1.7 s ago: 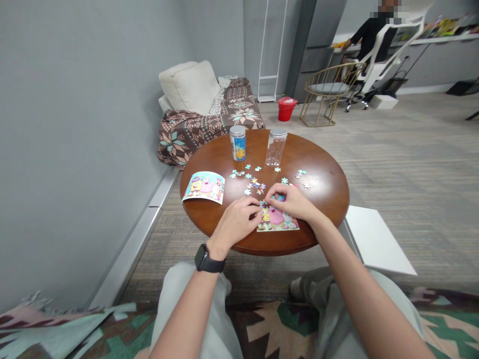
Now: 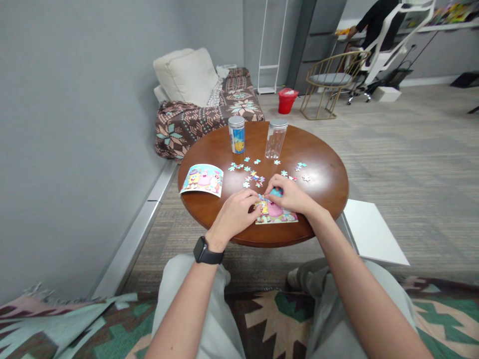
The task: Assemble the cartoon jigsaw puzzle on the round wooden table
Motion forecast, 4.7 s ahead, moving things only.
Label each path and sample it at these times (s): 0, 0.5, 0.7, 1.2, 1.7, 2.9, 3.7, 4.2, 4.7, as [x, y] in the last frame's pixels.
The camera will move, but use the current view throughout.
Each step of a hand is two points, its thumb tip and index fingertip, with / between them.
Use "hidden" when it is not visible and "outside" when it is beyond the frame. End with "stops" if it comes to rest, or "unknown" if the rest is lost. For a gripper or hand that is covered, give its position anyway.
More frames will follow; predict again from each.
left hand: [261, 205]/[264, 205] [262, 207]/[265, 203] [262, 207]/[263, 206] [263, 209]/[265, 205] [265, 213]/[268, 212] [269, 217]/[271, 206] [273, 220]/[277, 204] [259, 216]/[265, 209] [260, 218]/[266, 209]
right hand: [266, 196]/[267, 198] [268, 193]/[266, 195] [267, 197]/[267, 197] [266, 196]/[267, 197] [267, 196]/[267, 196] [269, 190]/[265, 189] [273, 183]/[268, 185] [269, 193]/[266, 196] [268, 195]/[267, 197]

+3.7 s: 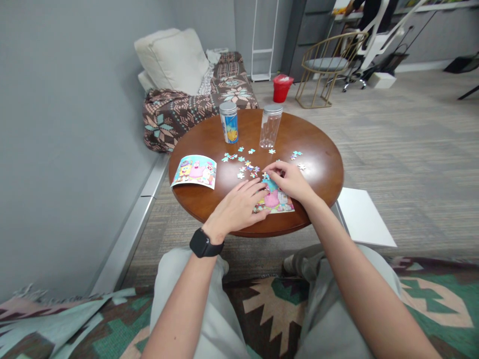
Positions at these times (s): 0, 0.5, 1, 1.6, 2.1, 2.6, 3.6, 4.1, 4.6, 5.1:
left hand: [268, 211]/[272, 194] [253, 207]/[259, 200] [255, 208]/[260, 199] [256, 209]/[260, 194] [257, 210]/[262, 194] [257, 210]/[260, 193] [252, 209]/[259, 193] stops
right hand: [267, 173]/[263, 175] [263, 184]/[261, 186] [263, 186]/[262, 188] [265, 189]/[260, 193] [263, 191]/[266, 197] [263, 189]/[265, 197] [263, 191]/[259, 188] [260, 189]/[260, 189] [261, 188]/[262, 188] [264, 186]/[265, 188]

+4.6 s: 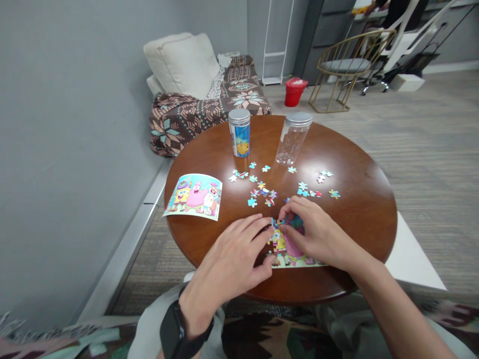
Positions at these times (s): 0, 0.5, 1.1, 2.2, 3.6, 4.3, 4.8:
small blue jigsaw piece: [275, 223] [273, 223] [273, 223] [272, 223] hidden [269, 223] [257, 226]
left hand: [267, 254]/[278, 233] [267, 255]/[277, 231] [270, 256]/[283, 237] [273, 222]/[274, 214] [273, 222]/[276, 221] [265, 212]/[267, 207] [257, 216]/[258, 215]
right hand: [281, 224]/[283, 224] [287, 222]/[287, 224] [289, 217]/[290, 220] [291, 216]/[288, 216] [301, 242]/[274, 244] [303, 244]/[277, 247] [299, 227]/[286, 222]

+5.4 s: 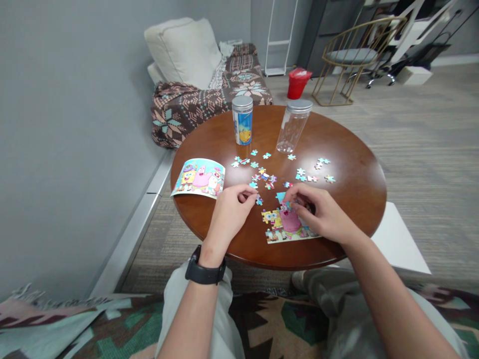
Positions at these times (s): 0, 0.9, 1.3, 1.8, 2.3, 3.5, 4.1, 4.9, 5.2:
left hand: [254, 197]/[259, 197] [252, 198]/[259, 198] [262, 223]/[270, 217] [267, 227]/[277, 225] [269, 234]/[274, 224] [271, 234]/[274, 224] [271, 235]/[276, 224] [267, 232]/[273, 218] [253, 204]/[258, 202]
right hand: [294, 206]/[288, 206] [288, 206]/[288, 210] [289, 195]/[289, 200] [285, 195]/[282, 198] [276, 193]/[272, 195] [274, 205]/[268, 204] [278, 197]/[271, 194] [340, 170]/[334, 164] [338, 176]/[332, 170]

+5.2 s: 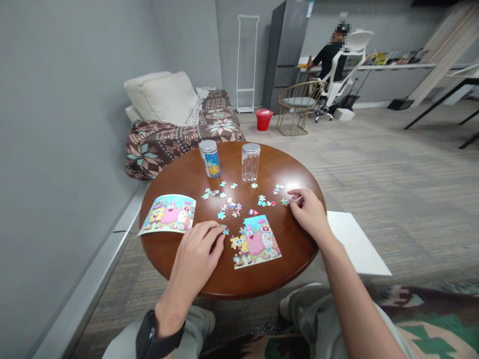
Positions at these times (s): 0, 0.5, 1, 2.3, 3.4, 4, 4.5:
blue and purple jigsaw piece: hidden hidden [283, 195] [261, 205] [238, 231] stops
left hand: [220, 235]/[225, 232] [212, 226]/[214, 230] [212, 229]/[213, 232] [215, 233]/[215, 237] [239, 265]/[242, 249] [238, 267]/[240, 248] [217, 235]/[217, 228]
right hand: [291, 200]/[287, 195] [292, 202]/[283, 196] [278, 197]/[277, 193] [260, 209]/[260, 207] [237, 229]/[236, 231] [250, 205]/[242, 210] [285, 194]/[282, 192]

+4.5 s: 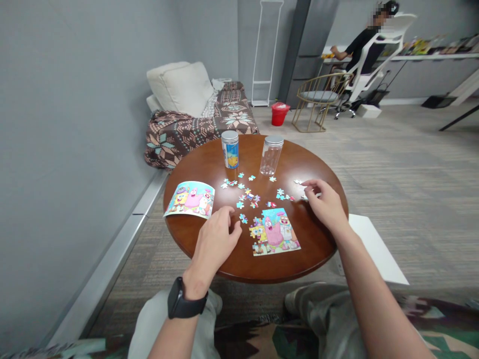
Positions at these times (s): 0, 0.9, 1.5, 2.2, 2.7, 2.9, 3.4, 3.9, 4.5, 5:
turquoise jigsaw piece: [281, 196] [281, 196] [281, 196] [281, 196] [282, 201] [284, 201] [260, 205] [261, 213] stops
left hand: [236, 222]/[236, 216] [235, 217]/[236, 216] [241, 215]/[242, 216] [242, 219]/[244, 210] [243, 219]/[246, 212] [244, 219]/[247, 214] [256, 228]/[259, 227] stops
right hand: [306, 189]/[302, 187] [315, 196]/[308, 189] [315, 196]/[310, 188] [292, 197]/[286, 194] [283, 202]/[284, 202] [286, 201]/[284, 201] [261, 206]/[256, 207] [263, 210]/[258, 210] [260, 211]/[258, 213] [261, 212]/[262, 213]

